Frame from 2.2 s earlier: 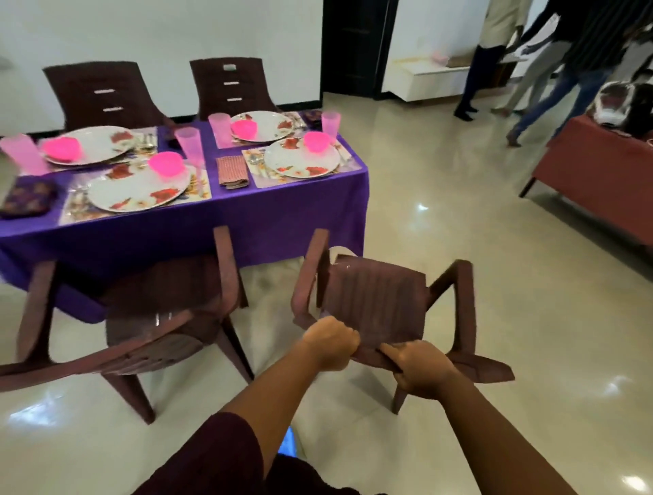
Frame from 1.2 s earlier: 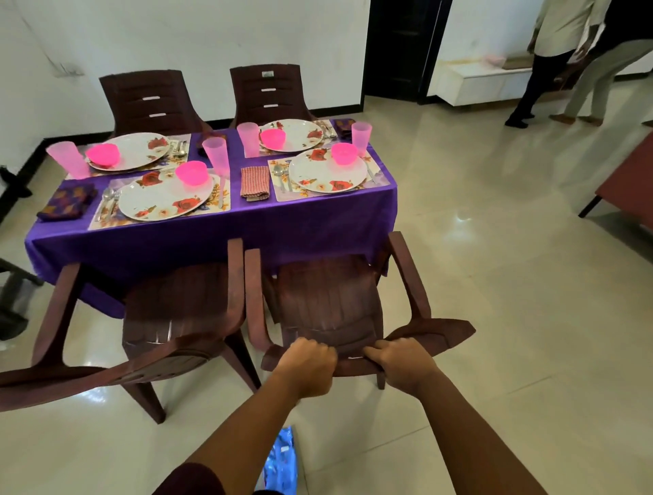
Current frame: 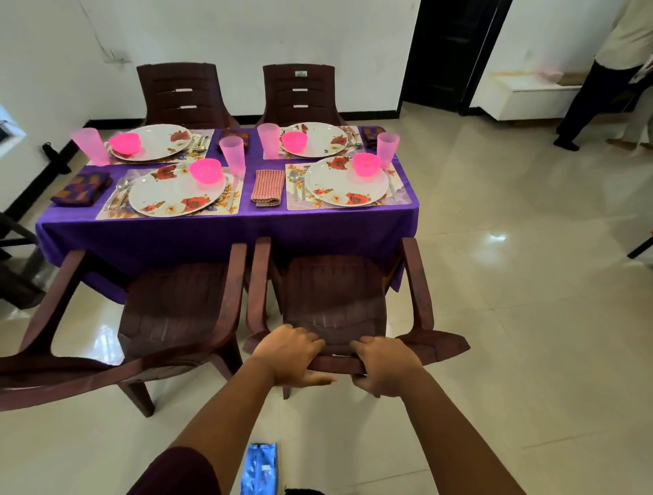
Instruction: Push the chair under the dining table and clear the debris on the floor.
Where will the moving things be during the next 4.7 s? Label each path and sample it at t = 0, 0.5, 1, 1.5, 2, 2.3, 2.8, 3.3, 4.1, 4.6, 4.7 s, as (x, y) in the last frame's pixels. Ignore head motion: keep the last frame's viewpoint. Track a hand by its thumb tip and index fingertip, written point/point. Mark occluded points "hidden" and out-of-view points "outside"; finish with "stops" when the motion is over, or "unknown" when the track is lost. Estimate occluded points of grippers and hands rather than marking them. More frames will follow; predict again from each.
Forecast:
brown plastic armchair: (337, 308) (339, 317) (340, 312) (335, 320) (333, 322) (316, 288) stops
blue plastic packet: (260, 470) (260, 470) (260, 470) (260, 470) (260, 470) (260, 470) (260, 470) (260, 470) (262, 473) (265, 482) (268, 493)
left hand: (336, 377)/(320, 348) (342, 379)/(319, 348) (346, 373)/(322, 339) (102, 362)/(38, 367) (101, 371)/(110, 379) (185, 468)/(198, 478) outside (242, 492)/(241, 493) (258, 463)/(237, 467) (257, 470)/(239, 481) (257, 479)/(245, 489)
right hand: (348, 373)/(349, 353) (379, 370)/(365, 355) (386, 367)/(366, 349) (373, 366)/(351, 348) (368, 383)/(351, 345) (284, 424)/(262, 394) outside (250, 486)/(248, 467) (271, 462)/(280, 456) (259, 479)/(263, 475) (266, 488)/(271, 479)

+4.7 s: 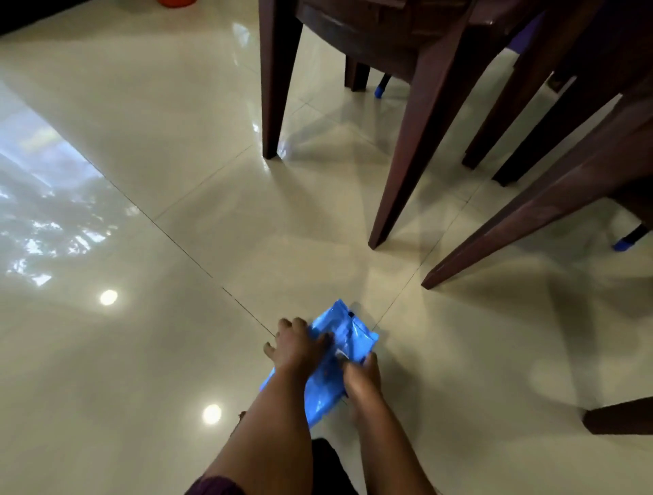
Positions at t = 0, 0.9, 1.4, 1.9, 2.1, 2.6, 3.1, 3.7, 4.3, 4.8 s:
blue plastic packet: (326, 362) hidden hidden hidden outside outside outside outside outside outside

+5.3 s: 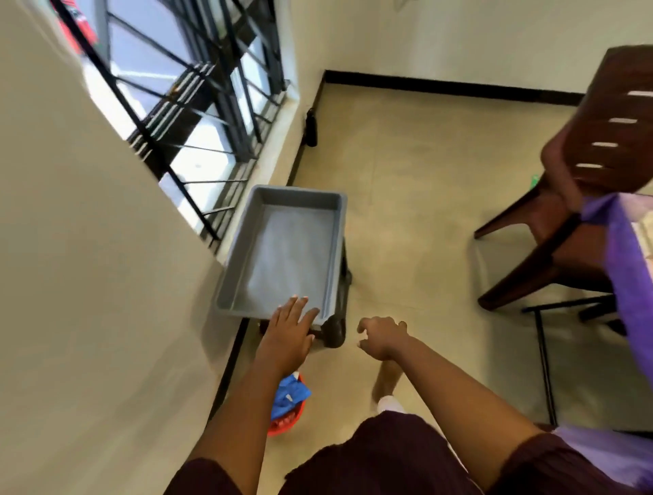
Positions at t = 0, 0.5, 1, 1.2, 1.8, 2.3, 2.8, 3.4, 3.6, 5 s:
green packet with white label: hidden hidden (541, 184) (541, 184) (541, 184) (541, 184) (541, 184) (543, 184) (538, 193) (616, 98)
left hand: (313, 338)/(318, 309) (407, 216)/(408, 196) (426, 144)/(429, 124) (430, 107)/(439, 83) (481, 63)/(495, 41) (564, 47)/(582, 34) (604, 70)/(616, 68) (551, 169)/(548, 166) (550, 179)/(550, 173) (627, 75)/(633, 78)
right hand: (364, 334)/(363, 324) (458, 222)/(457, 220) (477, 146)/(477, 146) (481, 116)/(482, 118) (527, 69)/(527, 73) (598, 49)/(600, 57) (636, 77)/(636, 86) (561, 178)/(560, 180) (553, 186)/(554, 199) (631, 91)/(632, 95)

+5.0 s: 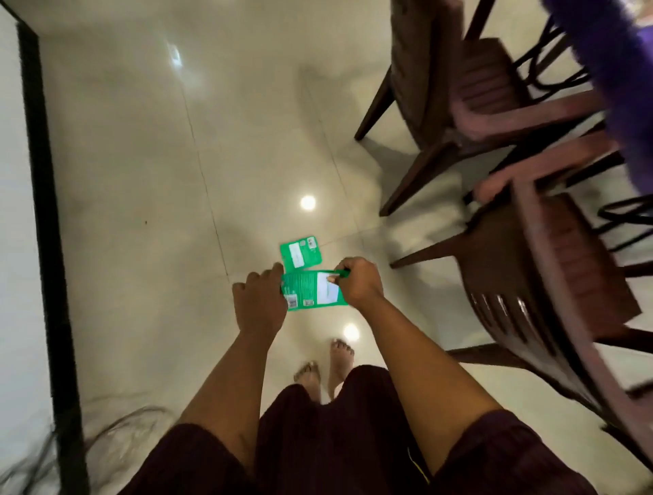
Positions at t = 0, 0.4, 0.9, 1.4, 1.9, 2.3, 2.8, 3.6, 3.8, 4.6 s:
green packet with white label: (312, 290) (388, 373) outside outside outside outside outside outside stops
left hand: (275, 292)/(279, 279) (354, 382)/(378, 359) outside outside outside outside outside outside outside outside
right hand: (334, 282)/(337, 278) (436, 397)/(439, 394) outside outside outside outside outside outside outside outside

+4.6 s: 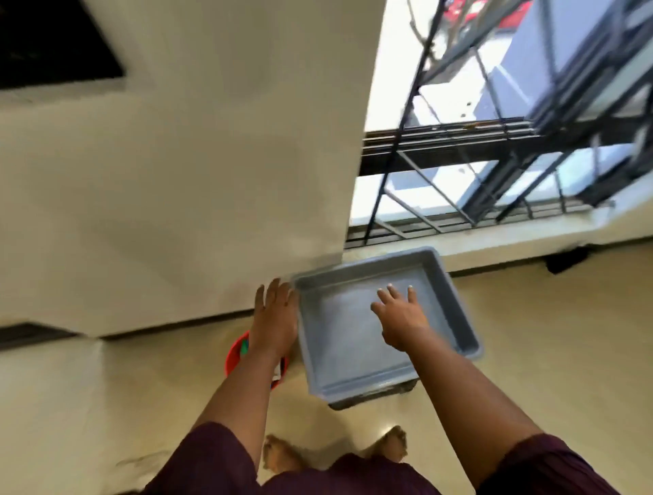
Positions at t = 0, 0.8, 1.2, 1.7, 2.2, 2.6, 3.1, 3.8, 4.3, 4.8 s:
left hand: (290, 327)/(296, 303) (633, 361)/(628, 333) outside outside outside outside outside outside outside outside
right hand: (392, 321)/(376, 298) outside outside outside outside outside outside outside outside outside

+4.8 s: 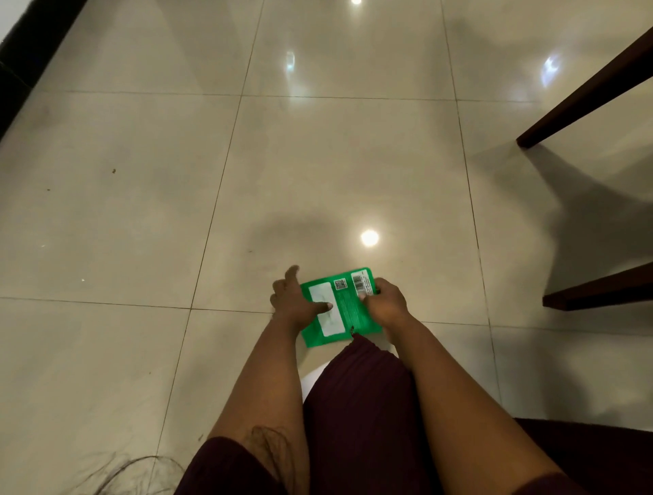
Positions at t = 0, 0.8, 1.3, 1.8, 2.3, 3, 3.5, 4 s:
green packet with white label: (340, 305) (604, 42) hidden hidden hidden hidden hidden hidden

